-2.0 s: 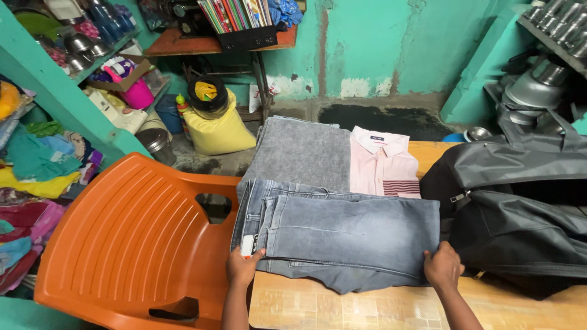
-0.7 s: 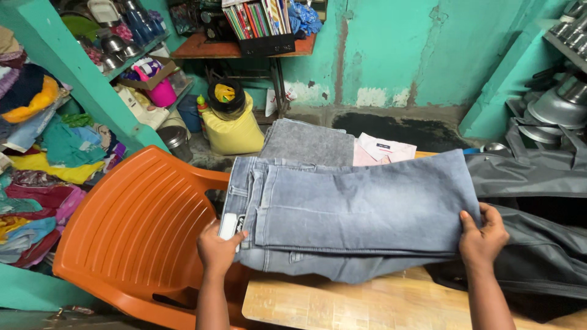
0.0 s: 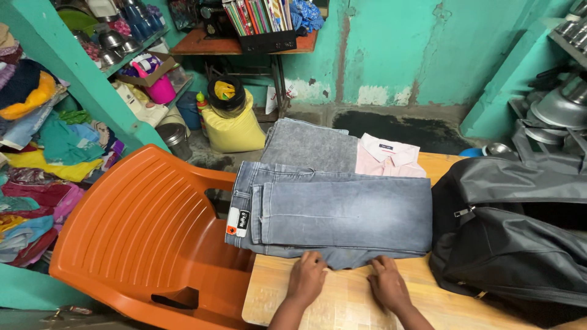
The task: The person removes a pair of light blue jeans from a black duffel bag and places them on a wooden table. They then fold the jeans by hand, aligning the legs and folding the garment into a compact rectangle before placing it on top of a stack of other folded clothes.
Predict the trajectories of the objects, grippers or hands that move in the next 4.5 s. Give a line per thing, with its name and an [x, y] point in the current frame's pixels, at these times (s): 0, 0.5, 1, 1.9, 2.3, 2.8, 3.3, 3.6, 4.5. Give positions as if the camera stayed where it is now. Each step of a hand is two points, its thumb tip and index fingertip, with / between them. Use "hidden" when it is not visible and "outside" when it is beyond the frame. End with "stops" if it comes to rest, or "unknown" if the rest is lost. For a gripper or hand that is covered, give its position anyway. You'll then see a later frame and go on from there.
left hand: [325, 273]/[324, 267] [336, 278]/[336, 261] [331, 276]/[329, 275] [331, 286]/[335, 267] [326, 289]/[326, 268] [308, 290]/[309, 268] [290, 283]/[288, 258] [290, 284]/[286, 257] [285, 281]/[288, 263]
right hand: [371, 276]/[370, 259] [365, 271]/[363, 263] [373, 280]/[369, 272] [398, 283]/[400, 261] [418, 282]/[420, 264] [382, 274]/[388, 267] [366, 290]/[363, 263] [349, 279]/[353, 274] [339, 291]/[333, 278]

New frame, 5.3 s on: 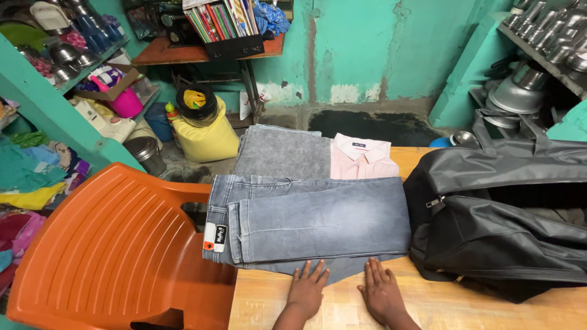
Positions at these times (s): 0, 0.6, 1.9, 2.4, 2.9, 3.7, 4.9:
left hand: [321, 294]/[326, 270] [327, 284]/[334, 263] [322, 285]/[328, 272] [336, 304]/[334, 275] [333, 301]/[335, 275] [292, 294]/[288, 269] [244, 265]/[233, 262]
right hand: [359, 285]/[369, 262] [392, 267]/[387, 253] [386, 261]/[388, 259] [338, 297]/[338, 268] [380, 266]/[394, 252] [363, 269]/[388, 255] [320, 293]/[298, 271]

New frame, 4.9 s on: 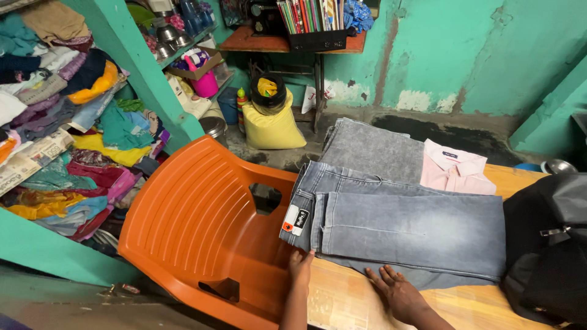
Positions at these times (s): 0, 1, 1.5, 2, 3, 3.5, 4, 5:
light blue jeans: [396, 225] [392, 226] [383, 225] [382, 226] [383, 225] [384, 226] [386, 225] [389, 225]
left hand: [315, 252]/[302, 247] [317, 244]/[301, 237] [409, 311]/[414, 282] [403, 302]/[413, 286] [396, 294]/[410, 284] [390, 299]/[413, 287] [383, 300]/[409, 286] [382, 302]/[409, 286]
right hand: [392, 299]/[371, 271] [406, 307]/[401, 276] [424, 306]/[430, 278] [477, 296]/[474, 278] [456, 288]/[458, 285] [462, 291]/[480, 278] [468, 292]/[478, 295] [475, 266]/[503, 250]

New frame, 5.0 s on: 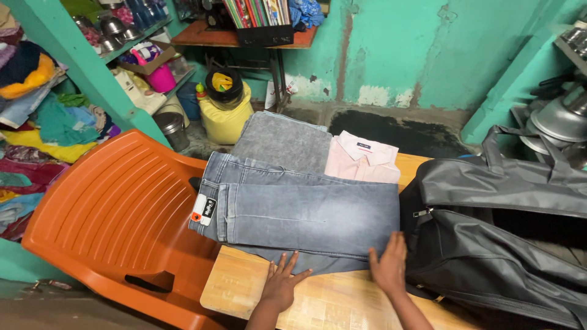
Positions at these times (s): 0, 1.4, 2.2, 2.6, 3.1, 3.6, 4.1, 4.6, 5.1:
light blue jeans: [297, 215] [316, 222] [305, 226] [255, 223] [267, 230] [273, 230] [257, 234] [308, 178] [327, 233]
left hand: [282, 287]/[310, 271] [299, 287]/[306, 228] [309, 247]/[308, 224] [230, 211]/[255, 209] [233, 227]/[234, 220] [230, 223]/[221, 214] [212, 225]/[213, 219] [245, 217]/[246, 210] [272, 233]/[274, 230]
right hand: [372, 250]/[396, 234] [404, 236]/[408, 225] [361, 225]/[376, 208] [255, 222]/[264, 199] [293, 224]/[290, 223] [307, 237]/[316, 228] [281, 243]/[291, 224] [348, 208]/[351, 186] [325, 283]/[325, 279]

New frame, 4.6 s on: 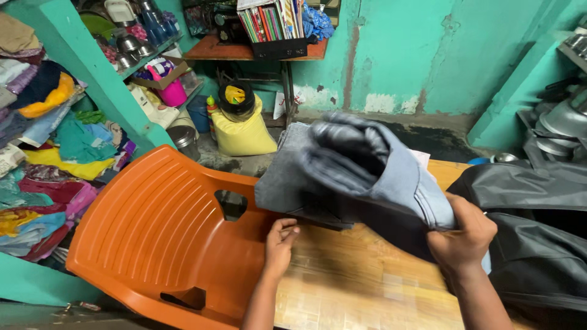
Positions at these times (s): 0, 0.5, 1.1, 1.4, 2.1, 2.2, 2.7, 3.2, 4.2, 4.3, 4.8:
light blue jeans: [385, 188] [379, 242] [377, 244] [377, 244] [376, 247] [375, 247] [377, 258] [381, 258] [386, 259] [391, 259] [392, 264]
left hand: [296, 229]/[295, 222] [319, 245]/[319, 241] [340, 261]/[328, 245] [339, 260]/[333, 254] [337, 259]/[331, 253] [338, 258]/[335, 254] [336, 267]/[333, 266] [352, 254]/[344, 243] [363, 263]/[371, 245] [362, 275]/[377, 263] [376, 287]/[384, 278]
right hand: [432, 216]/[436, 194] [382, 294]/[383, 290] [407, 267]/[408, 264] [416, 258]/[420, 257] [414, 261]/[419, 260] [414, 260]/[418, 259] [419, 267]/[420, 269] [416, 267]/[422, 261] [424, 262]/[460, 228] [426, 262]/[450, 220] [414, 290]/[406, 271]

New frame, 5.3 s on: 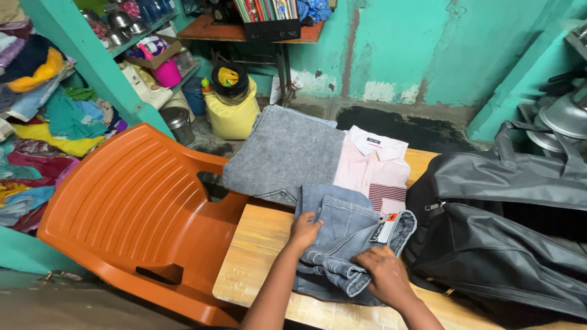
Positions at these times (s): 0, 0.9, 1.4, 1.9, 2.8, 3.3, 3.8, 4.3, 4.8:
light blue jeans: [347, 245] [338, 248] [335, 247] [330, 239] [334, 242] stops
left hand: [322, 222]/[313, 214] [336, 257]/[338, 252] [299, 240]/[303, 236] [286, 235]/[297, 242] [294, 237]/[293, 240] [292, 234]/[289, 241] [341, 268]/[323, 235] [347, 282]/[331, 245] [341, 286]/[333, 253]
right hand: [369, 275]/[355, 260] [353, 274]/[342, 261] [346, 276]/[343, 256] [336, 217]/[345, 197] [368, 277]/[375, 274] [376, 286]/[385, 292] [382, 267]/[380, 272] [377, 269]/[389, 265] [338, 271]/[343, 246]

